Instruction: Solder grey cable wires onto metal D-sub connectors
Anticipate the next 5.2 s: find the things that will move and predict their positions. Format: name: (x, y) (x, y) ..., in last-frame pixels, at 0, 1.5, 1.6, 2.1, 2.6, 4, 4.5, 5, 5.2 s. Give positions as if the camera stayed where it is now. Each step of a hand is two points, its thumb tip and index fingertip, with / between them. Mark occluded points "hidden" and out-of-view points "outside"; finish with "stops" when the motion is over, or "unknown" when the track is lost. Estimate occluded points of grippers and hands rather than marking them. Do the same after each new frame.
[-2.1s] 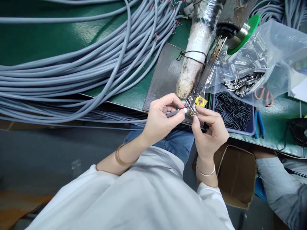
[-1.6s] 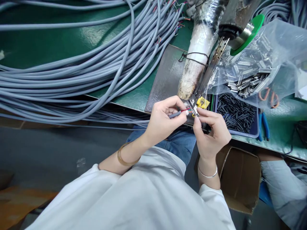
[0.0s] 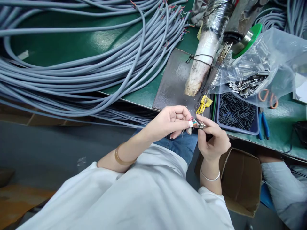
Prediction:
grey cable with D-sub connector: (194, 124) (190, 115) (190, 114) (192, 109) (192, 106) (194, 112) (190, 114) (193, 109) (193, 107)
thin solder wire: (210, 91) (215, 86) (211, 86) (216, 83) (215, 80) (220, 86) (221, 92) (217, 81) (216, 81)
left hand: (197, 126)/(188, 123) (193, 120)/(184, 119) (193, 118)/(186, 118) (192, 111)/(190, 112) (193, 108)/(190, 109) (196, 115)/(193, 116) (192, 117)/(189, 117) (192, 112)/(191, 114) (192, 110)/(192, 112)
right hand: (197, 130)/(201, 133) (205, 126)/(207, 124) (198, 124)/(199, 123) (199, 118)/(200, 120) (200, 114)/(200, 116) (208, 118)/(211, 112) (236, 127)/(241, 121) (200, 117)/(201, 119) (199, 115)/(202, 116)

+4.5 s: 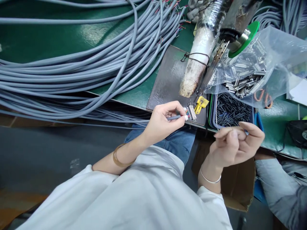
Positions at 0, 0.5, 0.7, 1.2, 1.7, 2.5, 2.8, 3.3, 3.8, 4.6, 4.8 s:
grey cable with D-sub connector: (186, 116) (189, 111) (188, 108) (188, 109) (190, 121) (181, 129) (181, 130) (181, 130) (183, 129) (194, 142) (198, 160)
thin solder wire: (217, 93) (214, 82) (213, 81) (212, 82) (210, 87) (210, 105) (210, 105) (209, 104) (211, 109) (226, 84) (227, 87)
left hand: (187, 119)/(184, 119) (187, 113)/(187, 115) (187, 111)/(188, 113) (186, 113)/(186, 115) (186, 127)/(191, 119) (177, 134)/(180, 130) (175, 133)/(180, 131) (174, 134)/(180, 133) (180, 133)/(181, 131) (188, 150)/(192, 146) (192, 159)/(192, 161)
right hand: (232, 130)/(237, 124) (196, 118)/(197, 121) (195, 117)/(198, 118) (193, 117)/(194, 121) (199, 124)/(201, 125) (176, 142)/(179, 138) (179, 139)/(179, 138) (187, 137)/(185, 132) (191, 145)/(191, 145) (225, 115)/(226, 116) (223, 115)/(223, 116)

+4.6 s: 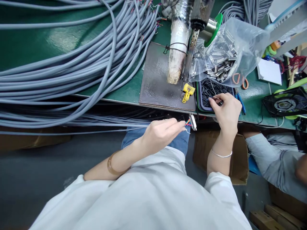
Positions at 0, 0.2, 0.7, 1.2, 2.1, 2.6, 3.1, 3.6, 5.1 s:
grey cable with D-sub connector: (188, 123) (193, 135) (178, 108) (178, 108) (180, 111) (178, 111) (176, 104) (176, 95) (177, 94)
small black heat-shrink sleeve: hidden (212, 98) (229, 93) (184, 115) hidden hidden hidden hidden hidden
thin solder wire: (207, 70) (208, 73) (211, 80) (197, 82) (195, 80) (192, 77) (190, 82) (193, 69) (193, 67)
left hand: (184, 131)/(186, 127) (188, 135)/(189, 138) (178, 112)/(174, 114) (177, 110)/(176, 113) (178, 121)/(183, 119) (178, 117)/(177, 118) (178, 108)/(173, 109) (178, 99)/(173, 101) (178, 98)/(173, 99)
right hand: (211, 99)/(213, 100) (209, 99)/(210, 100) (231, 96)/(229, 94) (188, 115)/(185, 115) (185, 111)/(184, 106) (184, 108)/(180, 105) (206, 106)/(208, 101) (186, 102)/(188, 104) (184, 99)/(185, 99)

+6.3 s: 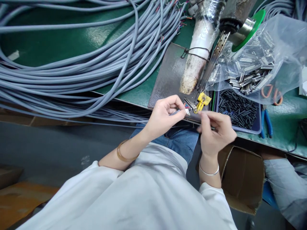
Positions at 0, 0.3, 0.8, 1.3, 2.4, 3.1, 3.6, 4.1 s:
grey cable with D-sub connector: (187, 107) (187, 105) (189, 103) (189, 104) (188, 112) (185, 130) (184, 137) (173, 132)
thin solder wire: (211, 82) (215, 81) (215, 76) (214, 76) (213, 80) (213, 91) (204, 99) hidden
left hand: (189, 113)/(183, 113) (187, 110)/(183, 111) (190, 107)/(185, 109) (190, 109)/(185, 110) (186, 115)/(188, 117) (191, 132)/(180, 129) (189, 143)/(180, 138) (176, 137)/(176, 137)
right hand: (203, 115)/(203, 116) (206, 116)/(210, 111) (197, 111)/(197, 110) (197, 112)/(198, 113) (198, 121)/(200, 122) (194, 130)/(198, 134) (201, 128)/(205, 129) (225, 147)/(241, 135)

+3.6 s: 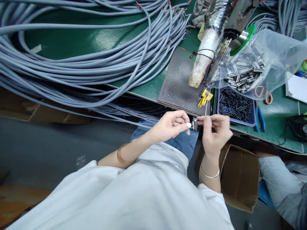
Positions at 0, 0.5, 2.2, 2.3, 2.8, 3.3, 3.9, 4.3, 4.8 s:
grey cable with D-sub connector: (191, 125) (180, 124) hidden hidden hidden hidden hidden hidden hidden
grey cable with stripped wires: hidden hidden (230, 121) (237, 157) (185, 117) (178, 108) (205, 141) (186, 114) (188, 111)
metal D-sub connector: hidden hidden hidden hidden hidden (232, 83) (232, 87) (239, 85) (245, 119)
left hand: (197, 129)/(187, 127) (182, 127)/(182, 128) (219, 186)/(237, 175) (229, 201)/(239, 180) (185, 121)/(188, 117) (178, 109)/(182, 111) (206, 140)/(206, 143) (191, 115)/(188, 113) (192, 114)/(187, 115)
right hand: (206, 117)/(209, 119) (228, 128)/(241, 116) unknown

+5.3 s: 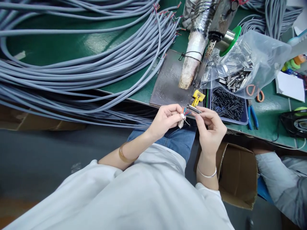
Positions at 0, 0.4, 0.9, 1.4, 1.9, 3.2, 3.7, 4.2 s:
grey cable with stripped wires: (183, 116) (185, 118) (185, 118) (185, 119) (184, 120) (186, 120) (152, 120) (173, 113)
metal D-sub connector: (194, 109) (189, 111) (188, 112) (188, 113) (188, 113) (191, 112) (208, 111) (200, 110)
left hand: (187, 116)/(182, 118) (190, 122)/(184, 123) (189, 123)/(183, 124) (189, 123)/(184, 125) (190, 124)/(183, 126) (191, 125)/(186, 123) (153, 122)/(151, 123) (179, 115)/(172, 115)
right hand: (198, 116)/(198, 117) (190, 119)/(188, 119) (189, 120)/(188, 119) (191, 121)/(187, 120) (189, 123)/(187, 121) (190, 123)/(190, 123) (208, 121)/(211, 119) (197, 121)/(197, 117)

